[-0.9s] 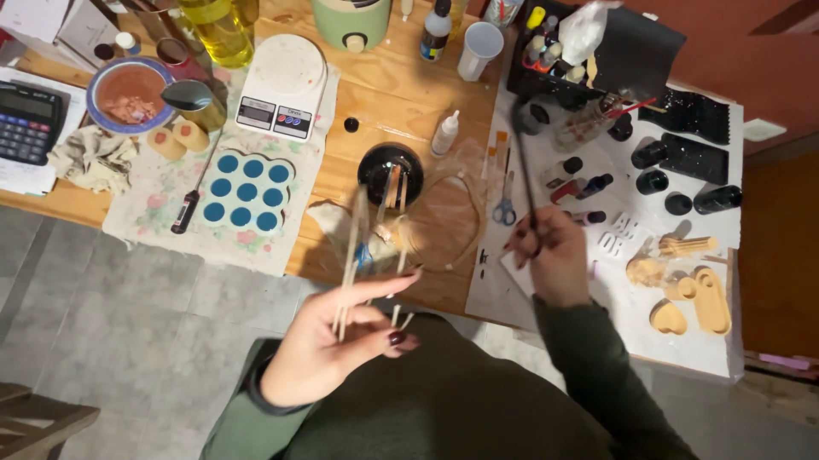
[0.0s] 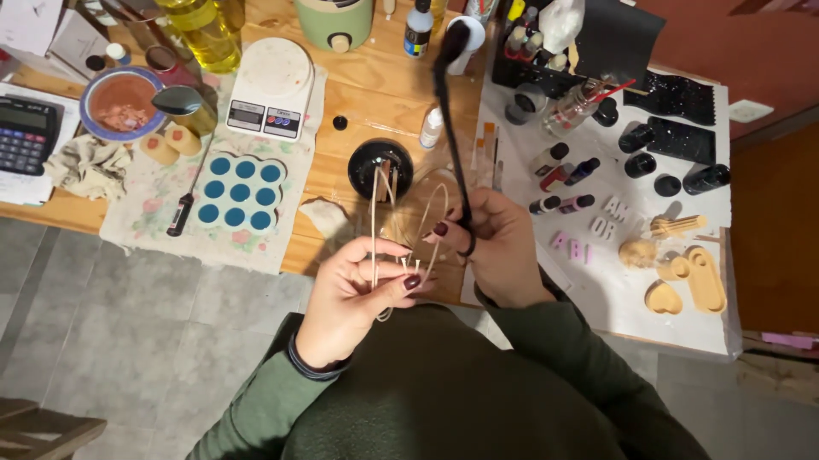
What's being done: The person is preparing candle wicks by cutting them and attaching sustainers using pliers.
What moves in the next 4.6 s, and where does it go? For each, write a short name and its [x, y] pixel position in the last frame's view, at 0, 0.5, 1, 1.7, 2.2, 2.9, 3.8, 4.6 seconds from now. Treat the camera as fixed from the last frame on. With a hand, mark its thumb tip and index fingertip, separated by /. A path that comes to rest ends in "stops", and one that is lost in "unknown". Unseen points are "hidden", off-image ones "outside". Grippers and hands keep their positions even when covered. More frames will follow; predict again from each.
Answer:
black wick trimmer: [453, 143] [396, 169] [401, 162] [525, 273] [521, 282] [526, 283] [556, 306] [465, 213]
looped cream candle wick string: [390, 249] [384, 262] [384, 258] [381, 275] [385, 280] [387, 283] [376, 297] [366, 295]
left hand: [406, 281]/[404, 253] [411, 290]/[406, 266] [410, 293]/[405, 271] [384, 318]/[407, 275] [390, 329]/[418, 291] [394, 337]/[424, 297] [394, 347]/[429, 294] [395, 327]/[398, 253]
right hand: [443, 228]/[453, 215] [428, 233]/[437, 223] [431, 232]/[442, 218] [622, 288]/[561, 250] [609, 280]/[563, 265] [603, 269]/[586, 261] [638, 321]/[586, 278] [422, 305]/[446, 286]

